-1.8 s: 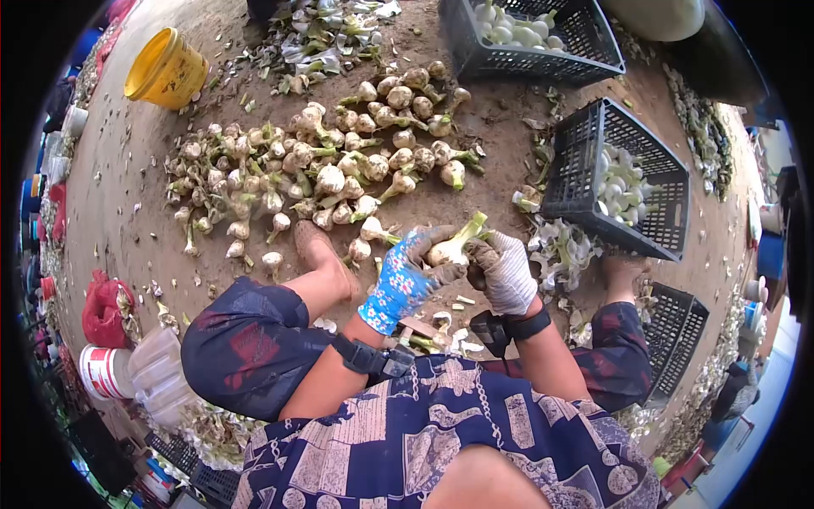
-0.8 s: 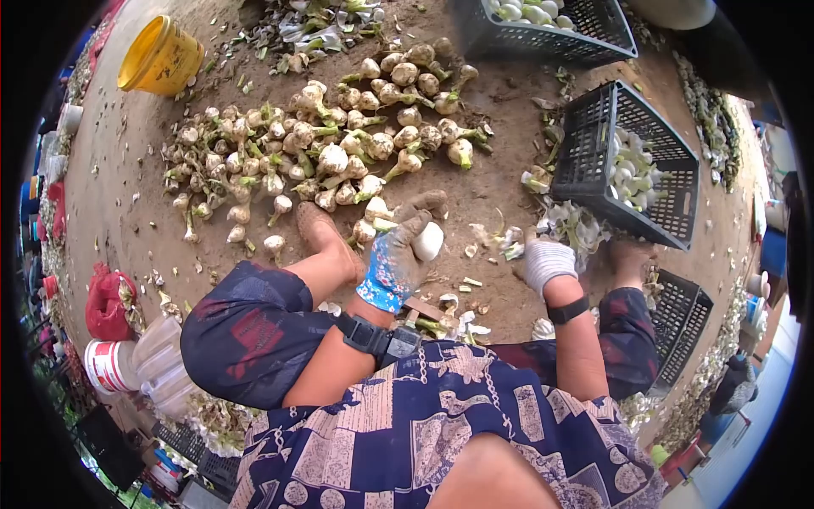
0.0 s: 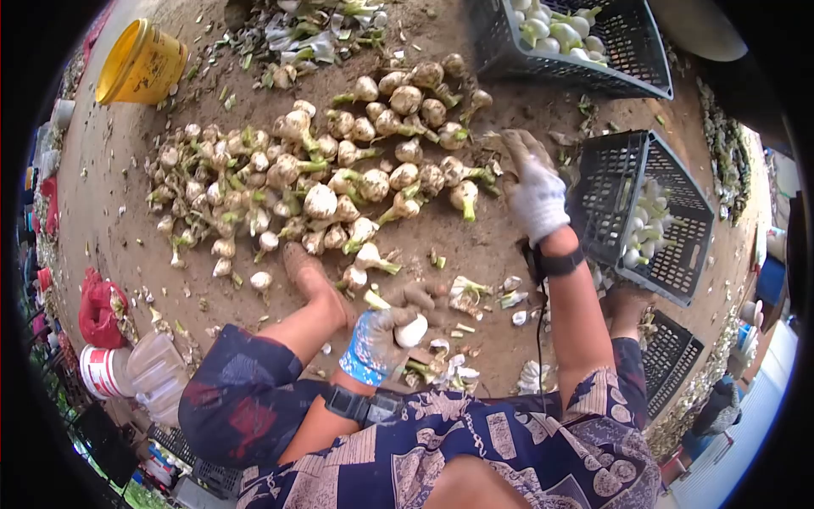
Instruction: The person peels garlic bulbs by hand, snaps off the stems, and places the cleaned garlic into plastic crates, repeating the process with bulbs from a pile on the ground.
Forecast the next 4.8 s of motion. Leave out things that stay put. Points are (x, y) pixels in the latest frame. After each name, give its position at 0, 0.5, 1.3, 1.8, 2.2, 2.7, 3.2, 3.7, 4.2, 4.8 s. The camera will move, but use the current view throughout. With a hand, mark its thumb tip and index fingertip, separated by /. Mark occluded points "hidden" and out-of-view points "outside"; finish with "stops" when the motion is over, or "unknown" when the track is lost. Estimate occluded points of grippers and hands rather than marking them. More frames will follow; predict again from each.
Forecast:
garlic bulb with green stem: (411, 331) (404, 310) (434, 429) (433, 425) (414, 403) (388, 373) (419, 396) (427, 368) (521, 391) hidden
garlic bulb with green stem: (480, 99) (480, 154) (456, 411) (466, 417) (448, 406) (403, 354) (454, 403) (453, 354) (434, 381) hidden
left hand: (408, 315)/(427, 306) (406, 277)/(400, 261) (463, 423)/(465, 400) (464, 430)/(473, 387) (465, 390)/(462, 370) (361, 343)/(392, 333) (424, 373)/(442, 366) (425, 338)/(454, 338) (437, 354)/(459, 338) (438, 342)/(449, 335)
right hand: (517, 171)/(510, 135) (475, 155)/(476, 142) (477, 397)/(468, 402) (476, 427)/(477, 418) (460, 435)/(457, 421) (513, 464)/(503, 444) (479, 420)/(485, 392) (441, 439)/(433, 433) (505, 415)/(517, 367) (708, 409)/(716, 407)

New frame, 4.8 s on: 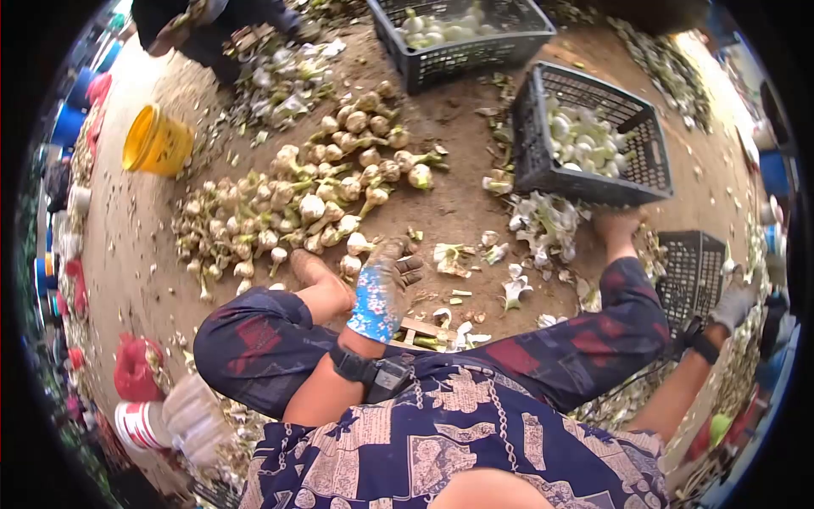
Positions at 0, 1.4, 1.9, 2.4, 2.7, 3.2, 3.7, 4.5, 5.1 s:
garlic bulb with green stem: hidden hidden hidden (378, 121) (369, 223) (399, 254) (391, 258) (398, 275) (370, 261)
left hand: (391, 243)/(404, 243) (354, 236)/(360, 235) (354, 235)/(362, 235) (360, 236)/(357, 230) (385, 234)/(366, 201) (406, 276)/(395, 227) (390, 260)/(386, 237) (395, 251)/(411, 234) (346, 233)/(361, 213)
right hand: (740, 263)/(749, 259) (400, 110)/(399, 101) (372, 137)/(364, 123) (374, 133)/(370, 130) (385, 217)/(370, 196) (409, 236)/(407, 251) (414, 272)/(417, 268) (404, 291)/(401, 252) (411, 263)/(409, 259)

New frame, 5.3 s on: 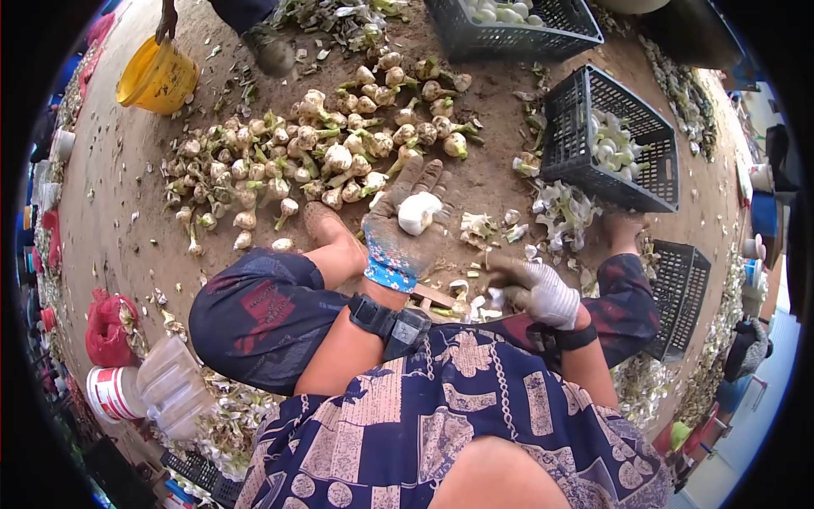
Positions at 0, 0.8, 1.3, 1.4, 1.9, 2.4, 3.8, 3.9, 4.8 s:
garlic bulb with green stem: (417, 213) (399, 193) (397, 207) (398, 208) (445, 219) (508, 317) (482, 283) (483, 284) (472, 285)
garlic bulb with green stem: hidden hidden (392, 92) (389, 93) (460, 191) (533, 279) (494, 243) (498, 247) (507, 275)
left hand: (400, 182)/(417, 158) (383, 176)/(402, 160) (386, 181)/(396, 184) (393, 185)/(390, 179) (475, 213)/(450, 166) (533, 262)/(544, 266) (488, 271)/(501, 264) (487, 270)/(501, 265) (481, 280)/(494, 275)
right hand: (500, 285)/(489, 259) (485, 235)/(477, 231) (394, 97)/(387, 91) (390, 98)/(386, 94) (490, 175)/(478, 198) (561, 287)/(544, 295) (503, 263)/(508, 257) (510, 267)/(513, 259) (533, 275)/(536, 267)

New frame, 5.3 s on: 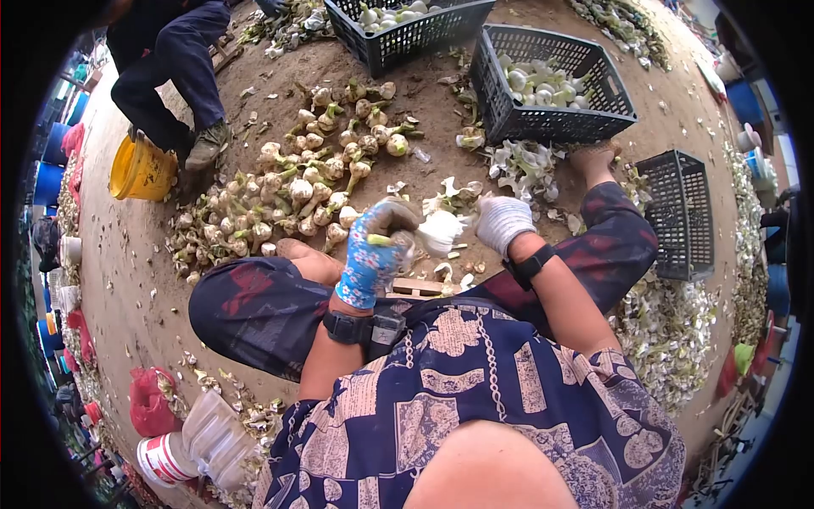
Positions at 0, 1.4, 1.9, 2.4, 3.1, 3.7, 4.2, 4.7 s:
garlic bulb with green stem: (436, 232) (706, 189) hidden hidden hidden hidden hidden hidden
large garlic bulb with green stem: hidden hidden hidden (304, 124) (343, 130) (477, 201) (518, 231) (485, 225)
small garlic bulb with green stem: hidden hidden hidden hidden hidden (474, 238) (515, 262) hidden
left hand: (405, 232)/(409, 223) (494, 174)/(500, 158) (368, 197)/(370, 194) (332, 205)/(338, 203) (319, 187)/(330, 188) (484, 212)/(476, 183) (526, 259)/(526, 206) (483, 219)/(464, 188)
right hand: (476, 224)/(485, 223) (687, 198)/(696, 191) (406, 153)/(395, 151) (309, 134)/(302, 131) (347, 129)/(341, 135) (510, 237)/(502, 182) (530, 237)/(520, 232) (510, 232)/(500, 241)

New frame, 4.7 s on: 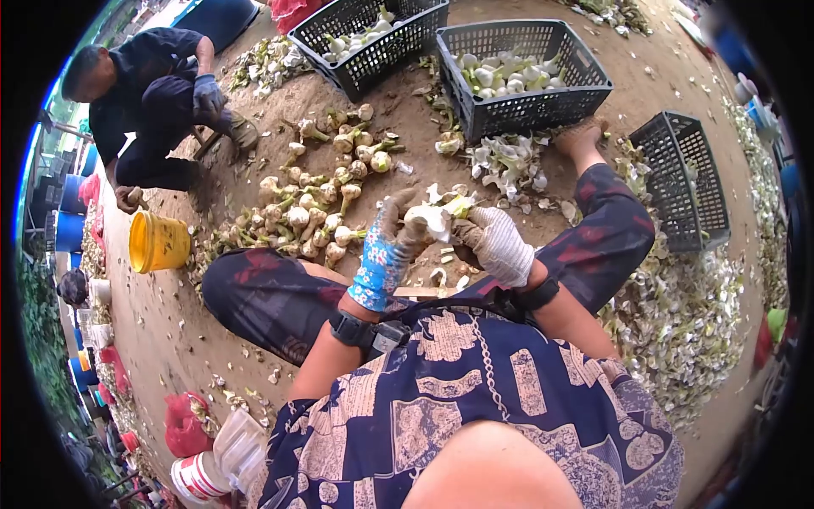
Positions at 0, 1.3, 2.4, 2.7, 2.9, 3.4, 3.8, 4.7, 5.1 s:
large garlic bulb with green stem: (427, 223) (426, 244) (423, 223) (471, 228) (488, 240) (691, 196) hidden hidden hidden
small garlic bulb with green stem: hidden hidden hidden (402, 200) (425, 176) (398, 184) (444, 200) (390, 212) (392, 220)
left hand: (416, 217)/(407, 192) (411, 256)/(416, 245) (391, 212)/(396, 209) (409, 208)/(413, 184) (412, 177)/(421, 156) (378, 182)/(395, 183) (447, 214)/(438, 177) (388, 215)/(390, 192) (364, 206)/(402, 209)
right hand: (452, 225)/(448, 236) (440, 257)/(443, 255) (418, 240)/(406, 200) (483, 199)/(461, 202) (483, 191)/(472, 181) (726, 212)/(702, 175) (462, 211)/(452, 194) (412, 209)/(407, 219) (407, 221)/(405, 215)

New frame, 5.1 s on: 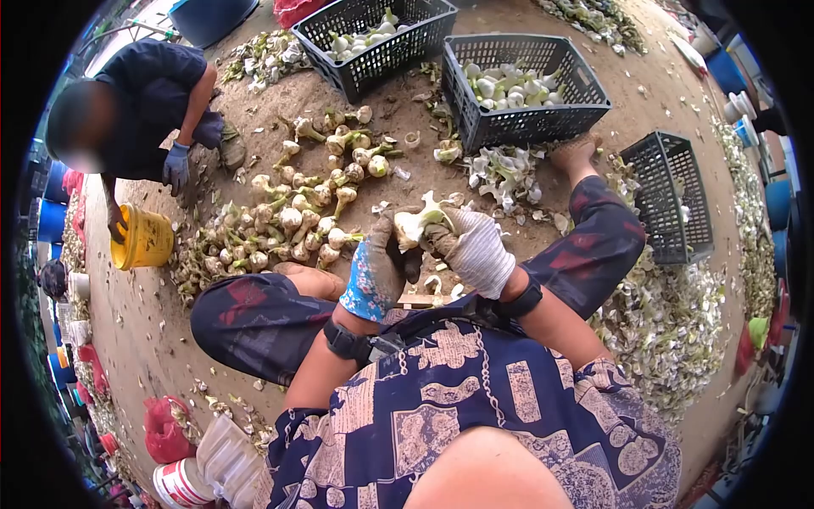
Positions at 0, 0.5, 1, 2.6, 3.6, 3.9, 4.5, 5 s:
small garlic bulb with green stem: (410, 228) (413, 224) (402, 219) (393, 233) (403, 238) (353, 239) (382, 245) (372, 236)
left hand: (382, 211)/(418, 216) (389, 217)/(412, 210) (410, 219)/(403, 201) (376, 221)/(394, 215) (394, 216)/(403, 203) (334, 222)/(356, 190) (372, 223)/(392, 192) (367, 211)/(386, 190)
right hand: (427, 229)/(424, 223) (431, 226)/(423, 225) (416, 229)/(426, 221) (464, 208)/(457, 180) (416, 236)/(413, 229) (482, 273)/(465, 273) (398, 246)/(381, 223) (383, 248)/(387, 235)

